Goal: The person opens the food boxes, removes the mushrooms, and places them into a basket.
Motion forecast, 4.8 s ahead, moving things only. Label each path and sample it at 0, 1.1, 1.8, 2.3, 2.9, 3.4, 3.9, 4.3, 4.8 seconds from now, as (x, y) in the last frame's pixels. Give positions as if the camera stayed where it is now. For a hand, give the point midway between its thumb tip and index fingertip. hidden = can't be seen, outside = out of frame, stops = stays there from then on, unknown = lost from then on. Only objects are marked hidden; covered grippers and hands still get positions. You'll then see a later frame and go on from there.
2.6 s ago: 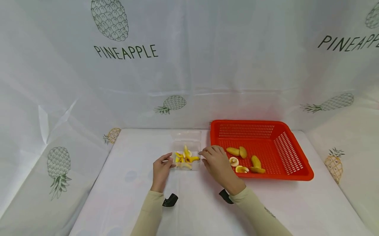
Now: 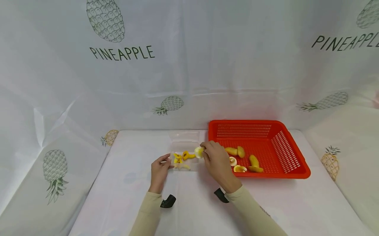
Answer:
yellow mushroom with white cap: (200, 152) (242, 153) (244, 158) stops
right hand: (203, 150) (251, 155) (245, 160) (213, 165) (185, 159) (180, 157) (178, 158) (178, 161) (180, 157)

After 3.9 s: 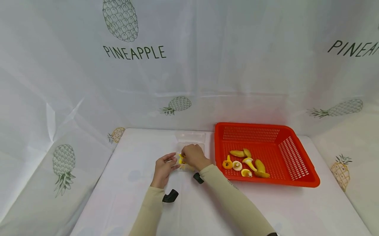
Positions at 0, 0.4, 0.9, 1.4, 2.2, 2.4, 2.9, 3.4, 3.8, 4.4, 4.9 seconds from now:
yellow trumpet-shaped mushroom: (183, 160) (184, 160) (184, 159) (198, 153) (244, 152) (249, 151) (244, 163) stops
right hand: (183, 159) (183, 162) (186, 158) (201, 154) (247, 161) (253, 161) (250, 161) (217, 160) (194, 158) (183, 157) (182, 158)

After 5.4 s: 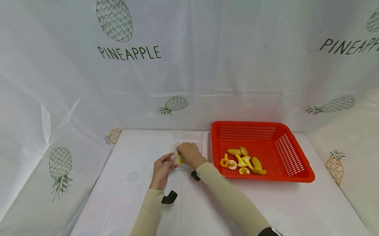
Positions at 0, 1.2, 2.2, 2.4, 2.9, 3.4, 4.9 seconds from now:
yellow trumpet-shaped mushroom: (179, 158) (223, 150) (228, 143) (223, 148) stops
right hand: (181, 157) (226, 153) (231, 143) (230, 143) (217, 151) (191, 158) (188, 155)

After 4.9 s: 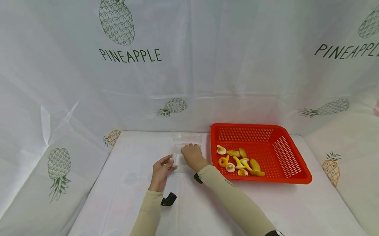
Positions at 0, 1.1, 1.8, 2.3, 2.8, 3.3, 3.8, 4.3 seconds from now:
yellow mushroom with orange cap: hidden (208, 150) (229, 143) (233, 141) (233, 141) (225, 155) stops
right hand: (187, 157) (210, 148) (234, 141) (238, 138) (238, 139) (238, 143) (237, 152) (241, 165)

